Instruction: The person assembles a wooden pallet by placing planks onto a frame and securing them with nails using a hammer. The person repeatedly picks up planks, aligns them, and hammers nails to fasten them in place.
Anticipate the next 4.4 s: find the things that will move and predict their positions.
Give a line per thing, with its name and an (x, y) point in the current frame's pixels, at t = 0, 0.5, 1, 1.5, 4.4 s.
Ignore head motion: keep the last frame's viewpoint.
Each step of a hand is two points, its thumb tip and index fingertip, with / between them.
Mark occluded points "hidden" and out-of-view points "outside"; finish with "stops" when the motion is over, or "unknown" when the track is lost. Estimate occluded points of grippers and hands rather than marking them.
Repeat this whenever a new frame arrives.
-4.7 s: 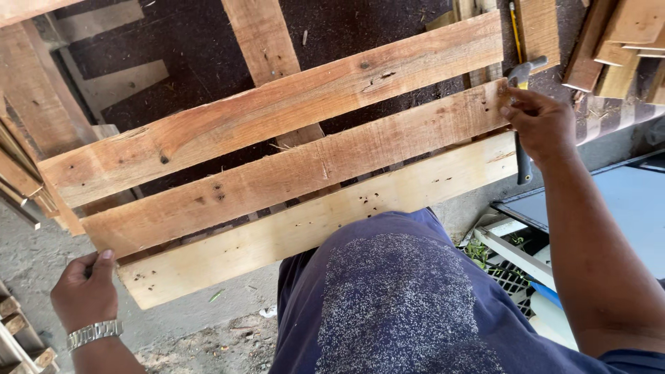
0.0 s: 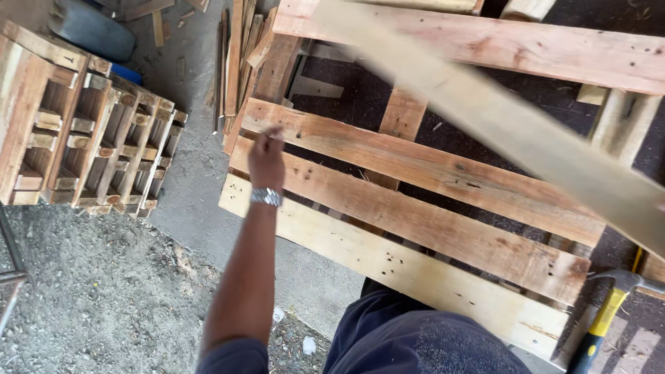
pale grey plank: (499, 119) (421, 119) (406, 114) (410, 121) (428, 120)
left hand: (278, 138)/(283, 131) (266, 76)/(262, 79) (263, 83)/(259, 91) (259, 91)/(255, 99) (371, 204)/(367, 182)
right hand: (615, 203)/(630, 197) (551, 153)/(562, 150) (629, 186)/(645, 182) (630, 195)/(634, 196) (605, 192)/(635, 131)

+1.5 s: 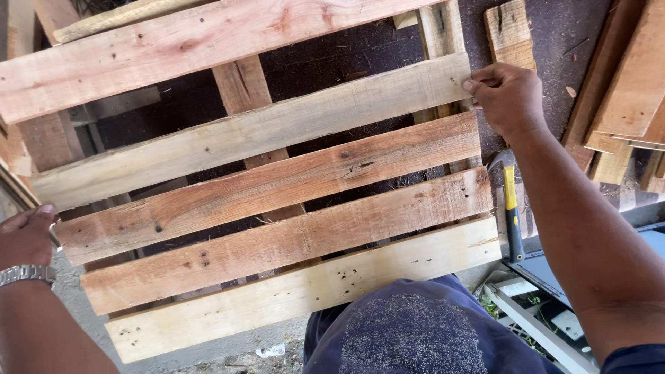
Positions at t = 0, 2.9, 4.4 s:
pale grey plank: (260, 130) (277, 120) (277, 120)
orange plank with dark stain: hidden (386, 5) (253, 83)
left hand: (53, 196)/(56, 206) (282, 231)/(263, 213) (24, 147)/(24, 151)
right hand: (470, 86)/(472, 84) (457, 100)/(447, 33) (449, 36)/(455, 24)

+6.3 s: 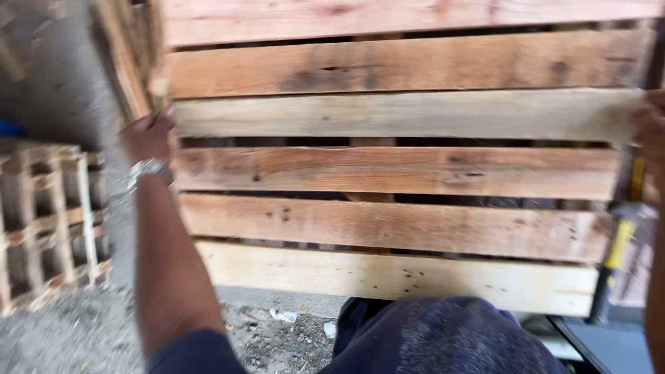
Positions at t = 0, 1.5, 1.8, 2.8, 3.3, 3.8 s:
orange grained plank with a pale side: (393, 171) (383, 166) (393, 165) (393, 164) (376, 169) (379, 174)
pale grey plank: (400, 115) (383, 121) stops
left hand: (174, 103)/(170, 110) (177, 174)/(173, 172) (185, 211)/(179, 206) (177, 190)/(172, 184) stops

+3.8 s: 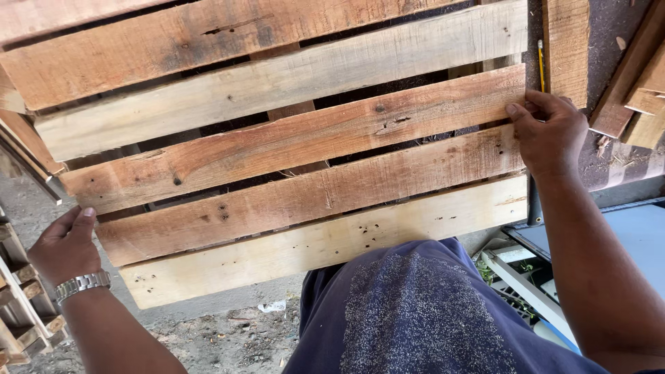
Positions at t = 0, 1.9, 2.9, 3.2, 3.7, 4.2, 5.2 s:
pale grey plank: (291, 78) (307, 74) (293, 79) (293, 79) (304, 75) (296, 67) (296, 67)
claw hammer with yellow and black handle: (535, 203) (535, 203) (535, 203) (535, 203) (535, 203) (535, 203) (649, 272)
left hand: (90, 214)/(79, 210) (52, 148)/(47, 151) (41, 107)/(26, 102) (41, 110)/(30, 105) (37, 102)/(24, 101) (98, 308)/(89, 306) (378, 291)/(382, 286)
right hand: (510, 109)/(523, 100) (473, 12)/(469, 5) outside outside outside (551, 112)/(582, 88) (544, 164)/(540, 150)

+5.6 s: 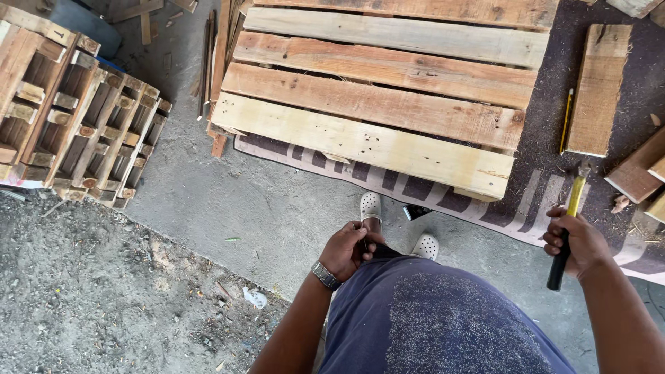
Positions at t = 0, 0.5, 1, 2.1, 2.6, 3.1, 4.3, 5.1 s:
orange grained plank with a pale side: (379, 65) (379, 65) (379, 65) (381, 82) (373, 56) (383, 65) (377, 79) (383, 103)
claw hammer with yellow and black handle: (570, 216) (565, 222) (582, 200) (586, 182) stops
left hand: (362, 230)/(367, 228) (382, 230)/(386, 233) (366, 221)/(372, 225) (243, 67)/(237, 67) (227, 43)/(223, 41) (252, 42)/(244, 49) (239, 65)/(238, 68) (243, 67)/(239, 71)
right hand: (554, 221)/(552, 215) (544, 227)/(539, 224) (565, 219)/(579, 205) unknown

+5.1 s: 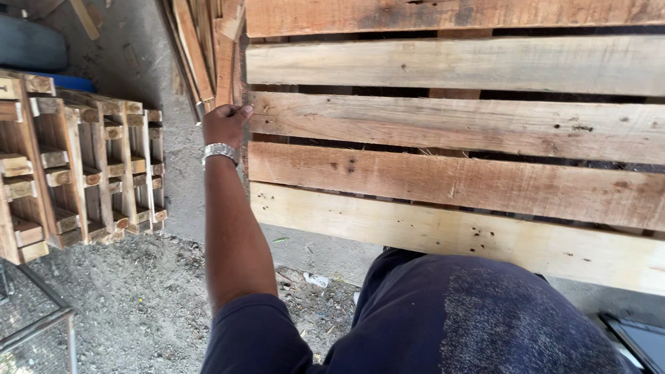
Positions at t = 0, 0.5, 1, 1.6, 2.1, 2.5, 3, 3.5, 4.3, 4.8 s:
reddish-brown plank: (457, 180) (457, 180) (457, 180) (450, 185) (448, 181) (472, 186) (496, 192) stops
orange grained plank with a pale side: (457, 125) (464, 124) (474, 120) stops
left hand: (250, 109)/(246, 113) (246, 111)/(237, 116) (229, 120)/(226, 126) (244, 166)/(240, 169) (243, 164)/(240, 168) (233, 166)/(233, 160) (463, 254)/(471, 253) (549, 341)/(536, 327) outside outside

